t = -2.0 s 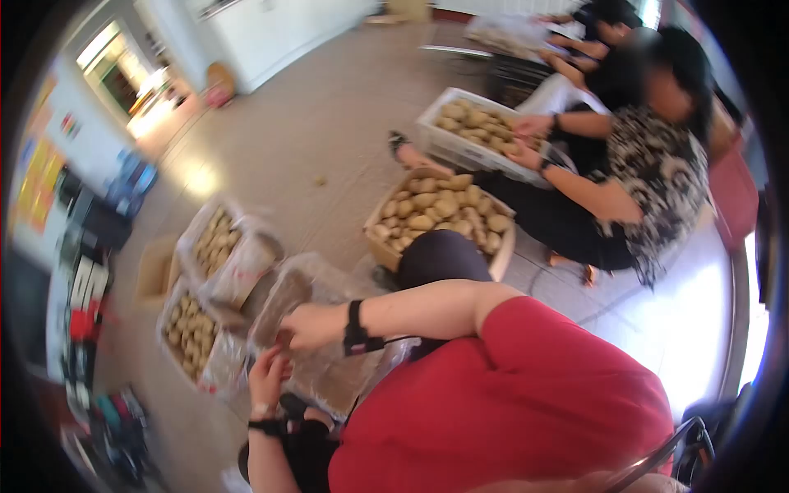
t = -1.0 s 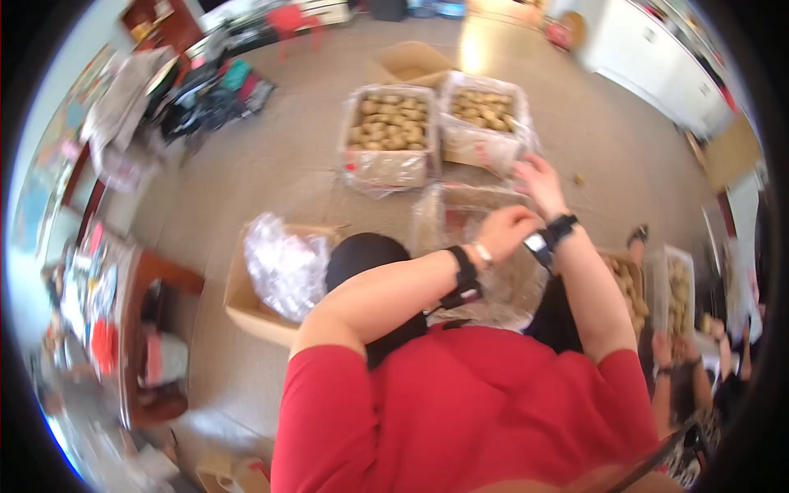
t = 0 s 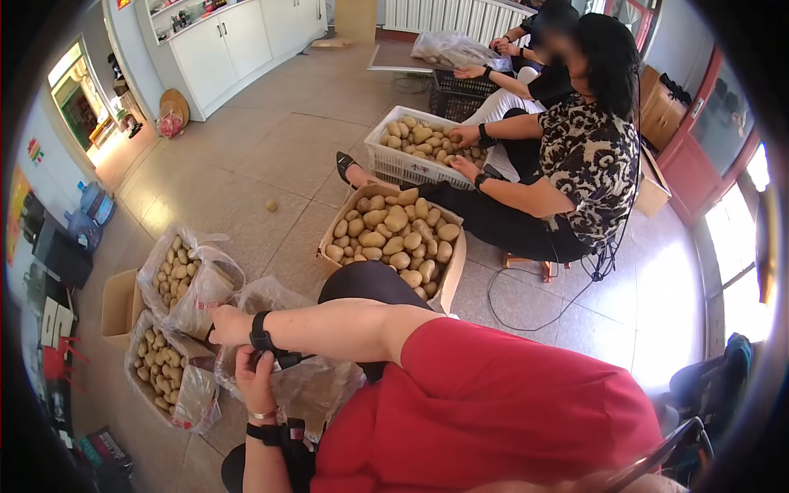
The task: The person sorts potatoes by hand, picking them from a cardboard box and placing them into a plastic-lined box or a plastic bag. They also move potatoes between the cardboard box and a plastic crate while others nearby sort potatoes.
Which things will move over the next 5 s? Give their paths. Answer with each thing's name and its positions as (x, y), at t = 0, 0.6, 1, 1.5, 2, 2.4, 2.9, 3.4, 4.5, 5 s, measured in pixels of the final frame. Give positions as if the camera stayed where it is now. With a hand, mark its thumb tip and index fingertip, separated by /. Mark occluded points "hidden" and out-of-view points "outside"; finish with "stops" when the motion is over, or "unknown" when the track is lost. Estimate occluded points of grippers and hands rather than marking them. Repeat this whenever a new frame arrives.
left hand: (268, 355)/(259, 345) (276, 348)/(268, 332) (277, 354)/(276, 334) (276, 354)/(274, 333) (282, 357)/(282, 339) (233, 343)/(230, 331) (223, 347)/(224, 343) (246, 348)/(251, 348) (353, 382)/(344, 366) (335, 372)/(337, 360)
right hand: (215, 336)/(217, 322) (218, 325)/(215, 309) (227, 338)/(226, 325) (222, 342)/(220, 332) (226, 339)/(222, 330) (209, 312)/(210, 310) (380, 292)/(363, 273) (509, 332)/(506, 355) (416, 265)/(405, 244) (413, 265)/(403, 247)

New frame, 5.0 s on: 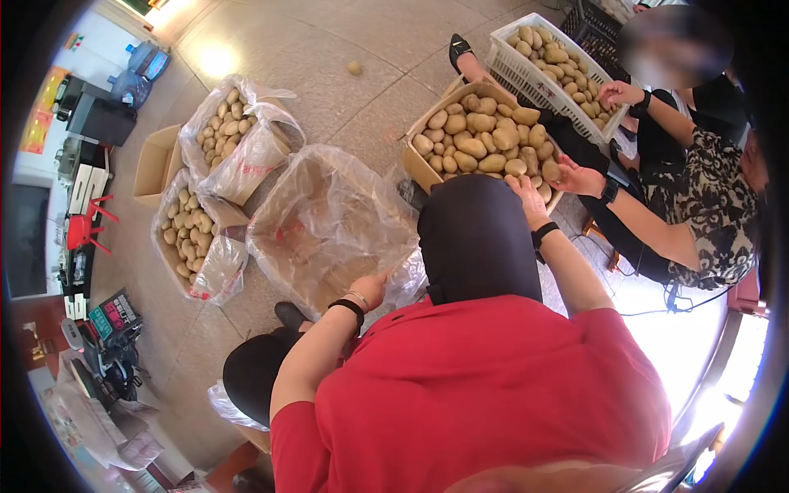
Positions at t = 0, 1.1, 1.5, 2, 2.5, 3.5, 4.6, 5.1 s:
round tan potato: hidden (453, 134) (354, 232) (352, 271) hidden hidden hidden hidden
left hand: (382, 288)/(388, 273) (340, 185)/(363, 174) (345, 215)/(354, 213) (358, 278)/(356, 268) (361, 270)/(356, 268) (367, 256)/(366, 254) (372, 243)/(368, 249) (363, 221)/(367, 228)
right hand: (511, 203)/(509, 177) (462, 168)/(451, 122) (472, 154)/(463, 142) (499, 217)/(497, 200) (496, 212)/(500, 204) (477, 178)/(471, 160) (475, 194)/(475, 185) (479, 196)/(481, 185)

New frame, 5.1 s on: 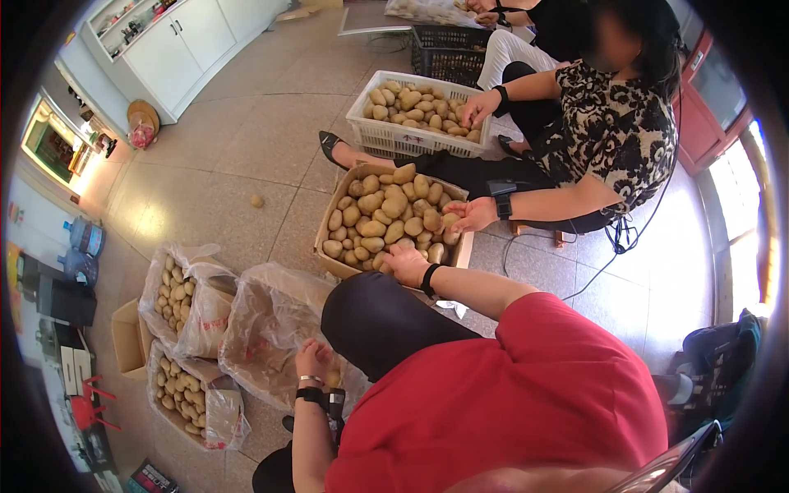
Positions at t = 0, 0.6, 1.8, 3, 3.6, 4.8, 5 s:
oval tan potato: (387, 265) (294, 323) hidden hidden hidden hidden hidden
oval tan potato: hidden hidden hidden (455, 211) (424, 208) (335, 349) (337, 356)
left hand: (310, 339)/(316, 343) (267, 320)/(289, 305) (333, 355)/(332, 347) (327, 356)/(326, 354) (329, 352)/(330, 349) stops
right hand: (392, 273)/(389, 263) (309, 264)/(300, 247) (419, 276)/(413, 267) (447, 232)/(442, 209) (423, 234)/(424, 221) (392, 218)/(384, 199) (393, 216)/(385, 200)

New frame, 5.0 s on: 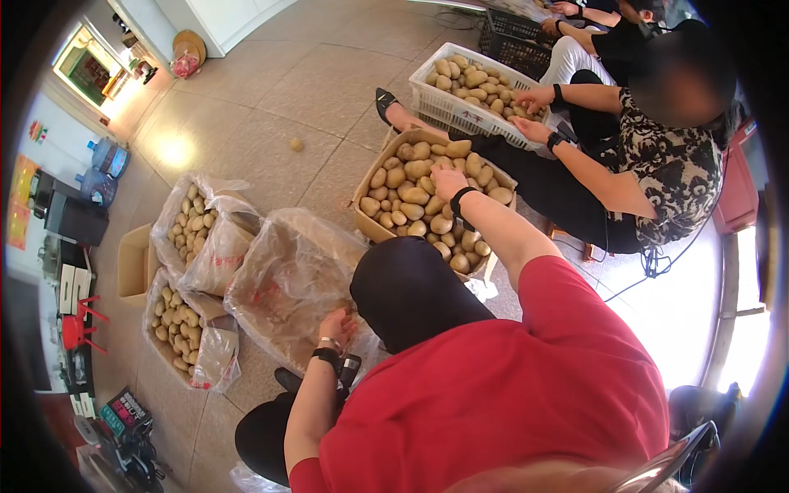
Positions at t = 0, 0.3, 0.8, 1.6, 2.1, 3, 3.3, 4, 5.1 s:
long tan potato: (444, 165) (442, 167) (345, 226) (351, 309) (327, 277) stops
oval tan potato: hidden hidden hidden hidden (461, 230) (323, 292) (342, 323) hidden hidden
left hand: (342, 311)/(344, 308) (333, 301)/(337, 302) (312, 275)/(328, 266) (347, 319)/(342, 308) (344, 306)/(344, 301) (306, 284)/(323, 278) (344, 317)/(340, 313) (346, 317)/(348, 312) (305, 281)/(320, 275)
right hand: (439, 187)/(435, 170) (435, 189)/(435, 173) (354, 218)/(338, 207) (461, 245)/(461, 233) (459, 249)/(458, 230) (409, 184)/(406, 167) (439, 208)/(434, 197) (409, 203)/(407, 197) (384, 203)/(389, 194)

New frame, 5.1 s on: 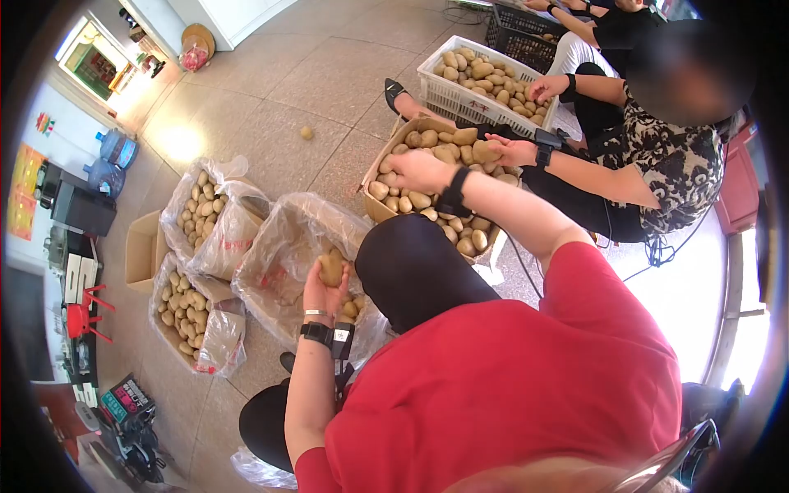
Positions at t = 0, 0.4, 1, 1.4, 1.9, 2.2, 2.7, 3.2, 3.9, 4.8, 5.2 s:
oval tan potato: (330, 269) (351, 303) hidden hidden hidden hidden hidden hidden hidden hidden hidden
oval tan potato: hidden (449, 208) (449, 208) (345, 207) (348, 306) hidden hidden hidden hidden hidden hidden
oval tan potato: hidden hidden hidden hidden (446, 157) (447, 156) (411, 172) (337, 276) (342, 303) hidden hidden
long tan potato: hidden hidden hidden hidden hidden hidden hidden hidden hidden (399, 186) (324, 270)
left hand: (314, 260)/(329, 254) (349, 299)/(347, 292) (346, 288)/(347, 283) (308, 253)/(325, 245) (344, 293)/(343, 289) (356, 302)/(355, 299) (338, 274)/(344, 272) (324, 268)/(336, 265) (352, 306)/(352, 301) (331, 268)/(338, 266) (308, 259)/(327, 253)
right hand: (393, 183)/(398, 175) (460, 216)/(453, 200) (451, 211)/(454, 190) (361, 211)/(349, 188) (448, 181)/(444, 168) (453, 176)/(449, 168) (411, 181)/(408, 164) (389, 197)/(385, 183) (440, 204)/(439, 196) (400, 200)/(400, 187) (378, 208)/(369, 196)

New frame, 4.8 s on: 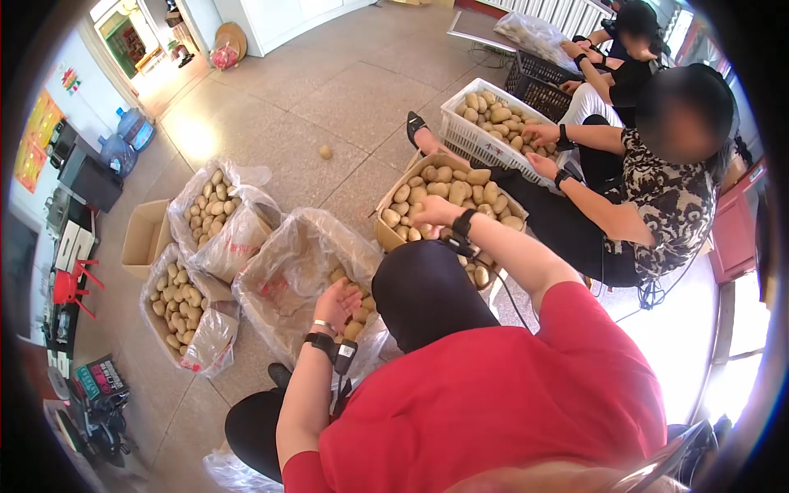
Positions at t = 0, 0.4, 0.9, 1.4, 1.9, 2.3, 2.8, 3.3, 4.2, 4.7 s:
long tan potato: (417, 212) (336, 281) (350, 321) hidden hidden hidden hidden hidden hidden hidden
round tan potato: hidden hidden hidden (451, 239) (362, 219) (314, 322) stops
oval tan potato: hidden hidden hidden hidden hidden hidden hidden (433, 217) (354, 320) hidden
left hand: (340, 282)/(346, 282) (322, 268)/(340, 265) (356, 323)/(354, 317) (345, 331)/(345, 327) (321, 255)/(343, 251) (343, 301)/(344, 299) (354, 324)/(353, 321) (344, 286)/(348, 284) (355, 313)/(354, 308) (357, 312)/(359, 307)
right hand: (416, 225)/(417, 213) (397, 228)/(389, 216) (451, 259)/(447, 245) (447, 251)/(447, 236) (386, 204)/(370, 193) (454, 257)/(455, 246) (447, 251)/(448, 242) (431, 222)/(433, 212) (455, 269)/(455, 259) (447, 263)/(455, 254)

